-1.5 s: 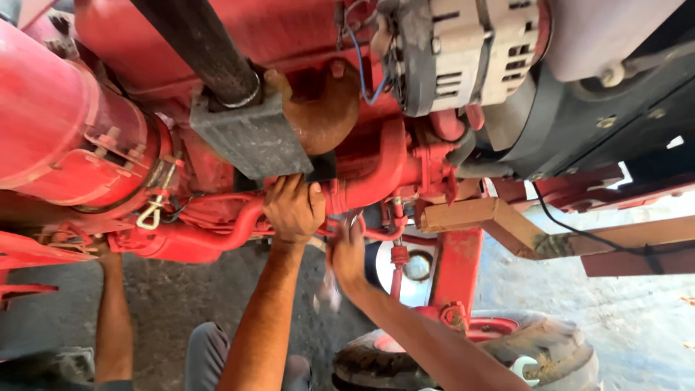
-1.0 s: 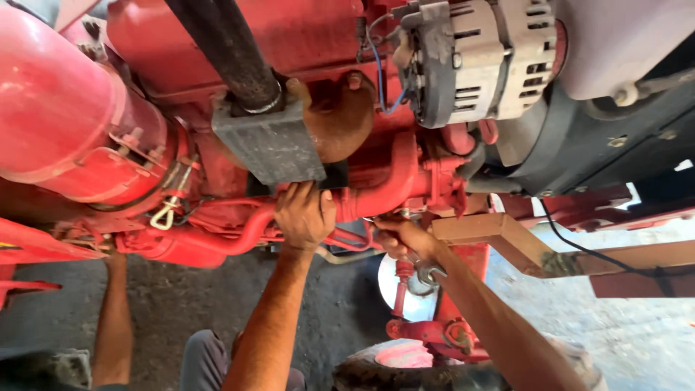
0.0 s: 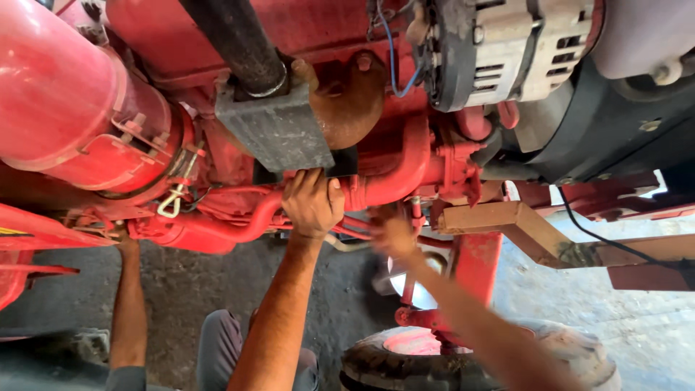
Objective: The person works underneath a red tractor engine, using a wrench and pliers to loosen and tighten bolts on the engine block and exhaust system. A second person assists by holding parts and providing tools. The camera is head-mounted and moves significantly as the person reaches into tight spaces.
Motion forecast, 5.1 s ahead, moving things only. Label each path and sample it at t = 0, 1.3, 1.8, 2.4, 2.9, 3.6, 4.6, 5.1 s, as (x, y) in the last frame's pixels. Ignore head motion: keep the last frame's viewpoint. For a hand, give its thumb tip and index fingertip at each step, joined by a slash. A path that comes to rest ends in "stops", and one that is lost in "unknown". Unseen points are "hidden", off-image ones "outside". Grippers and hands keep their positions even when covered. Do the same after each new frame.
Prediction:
large silver open-end wrench: (388, 250) (383, 258) (408, 243) (360, 280) (374, 253) (414, 245) (404, 244) (348, 262)
right hand: (375, 207)/(366, 209) (375, 227)/(371, 238) (387, 212)/(379, 220) (362, 237)/(358, 246) (367, 209)/(360, 208) (390, 218)/(379, 227) (390, 216)/(381, 223) (356, 231)/(352, 234)

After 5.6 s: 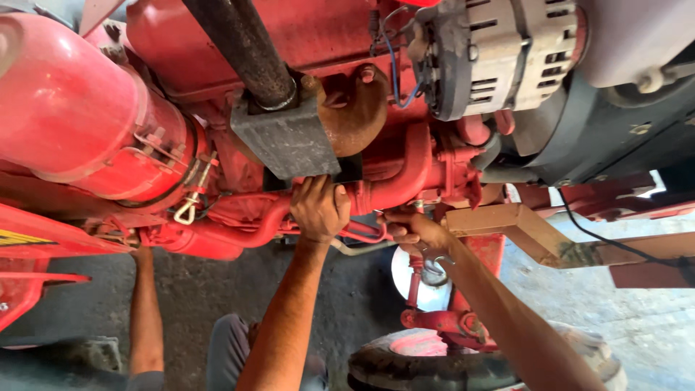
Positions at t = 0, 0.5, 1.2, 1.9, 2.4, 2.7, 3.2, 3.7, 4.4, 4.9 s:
large silver open-end wrench: (410, 241) (372, 280) (412, 238) (381, 268) (405, 245) (352, 257) (410, 240) (374, 273) (356, 254) (418, 237)
right hand: (390, 217)/(383, 221) (368, 249)/(361, 255) (397, 220)/(391, 230) (375, 246)/(369, 252) (385, 225)/(379, 235) (353, 234)/(345, 238) (396, 222)/(386, 234) (371, 241)/(364, 248) (359, 233)/(352, 240) (399, 220)/(391, 229)

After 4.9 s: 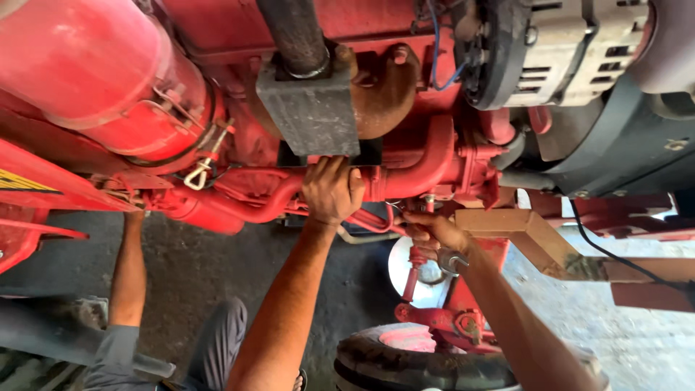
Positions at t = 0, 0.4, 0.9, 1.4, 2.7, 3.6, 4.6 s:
large silver open-end wrench: (426, 236) (363, 258) (425, 241) (362, 267) (394, 229) (406, 257) (416, 246)
left hand: (356, 169)/(350, 163) (358, 171)/(352, 163) (357, 172)/(351, 165) (358, 169)/(353, 164) (355, 170)/(349, 167) (361, 228)/(356, 205) (350, 213)/(344, 204)
right hand: (408, 216)/(399, 224) (368, 231)/(361, 234) (417, 217)/(400, 226) (369, 238)/(358, 242) (390, 208)/(390, 213) (399, 267)/(394, 275) (408, 262)/(400, 281)

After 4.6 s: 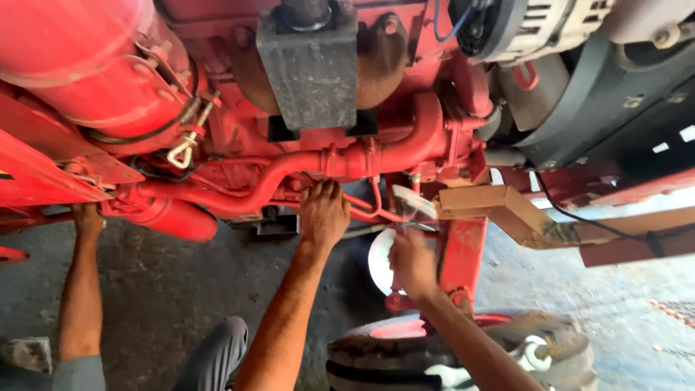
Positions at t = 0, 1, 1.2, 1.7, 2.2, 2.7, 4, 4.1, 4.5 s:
large silver open-end wrench: (408, 223) (376, 232) (379, 232) (406, 249) (455, 288) (447, 284) (399, 247) (392, 225) (391, 242)
left hand: (341, 196)/(335, 188) (343, 200)/(335, 184) (344, 200)/(335, 182) (346, 198)/(338, 180) (357, 279)/(358, 267) (379, 285)/(377, 279) (364, 244)/(366, 220) (371, 235)/(367, 208) (371, 239)/(369, 211)
right hand: (403, 239)/(396, 259) (378, 240)/(385, 242) (379, 242)/(386, 245) (409, 262)/(411, 257) (459, 295)/(453, 288) (450, 287)/(450, 286) (412, 263)/(406, 251) (402, 244)/(393, 223) (393, 256)/(392, 248)

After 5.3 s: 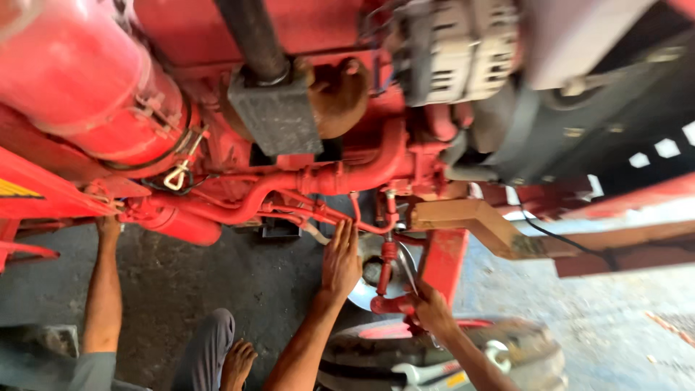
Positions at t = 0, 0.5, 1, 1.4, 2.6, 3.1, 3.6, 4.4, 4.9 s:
large silver open-end wrench: (415, 288) outside (476, 383) (471, 379) hidden hidden hidden hidden hidden
pair of large wrenches with colored labels: (452, 370) (452, 370) (459, 348) (425, 329) outside outside hidden hidden hidden
left hand: (356, 256)/(353, 229) (451, 382)/(454, 353) (445, 355)/(447, 341) (438, 340)/(428, 336) outside outside (67, 261)/(54, 260) outside outside
right hand: (411, 295)/(406, 295) (526, 384)/(520, 383) (481, 382)/(477, 374) (479, 369)/(474, 367) (188, 352)/(187, 353) unknown

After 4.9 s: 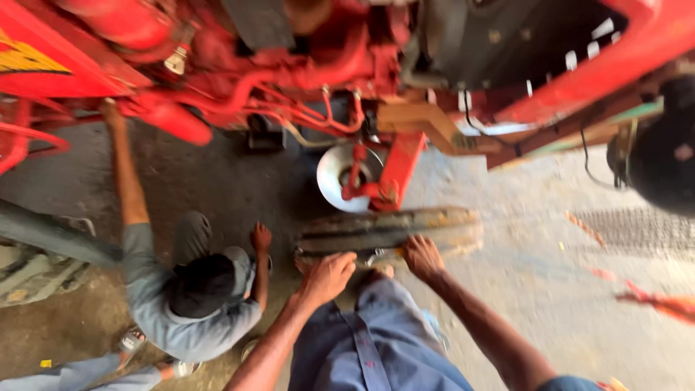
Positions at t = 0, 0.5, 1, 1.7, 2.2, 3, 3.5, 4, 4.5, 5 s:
small wrench with yellow band: (391, 252) (391, 252) (391, 252) (388, 210) (340, 59) (337, 14) (327, 22) stops
small wrench with yellow band: (394, 255) (394, 255) (394, 255) (398, 217) (417, 162) hidden hidden hidden hidden hidden
left hand: (353, 264)/(354, 255) (371, 265)/(367, 256) (378, 274)/(377, 252) (374, 213)/(384, 215) (308, 22)/(309, 48) outside outside outside outside outside
right hand: (404, 256)/(407, 253) (411, 258)/(405, 245) (416, 263)/(410, 255) (379, 230)/(375, 222) (368, 151)/(357, 152) outside outside outside outside outside

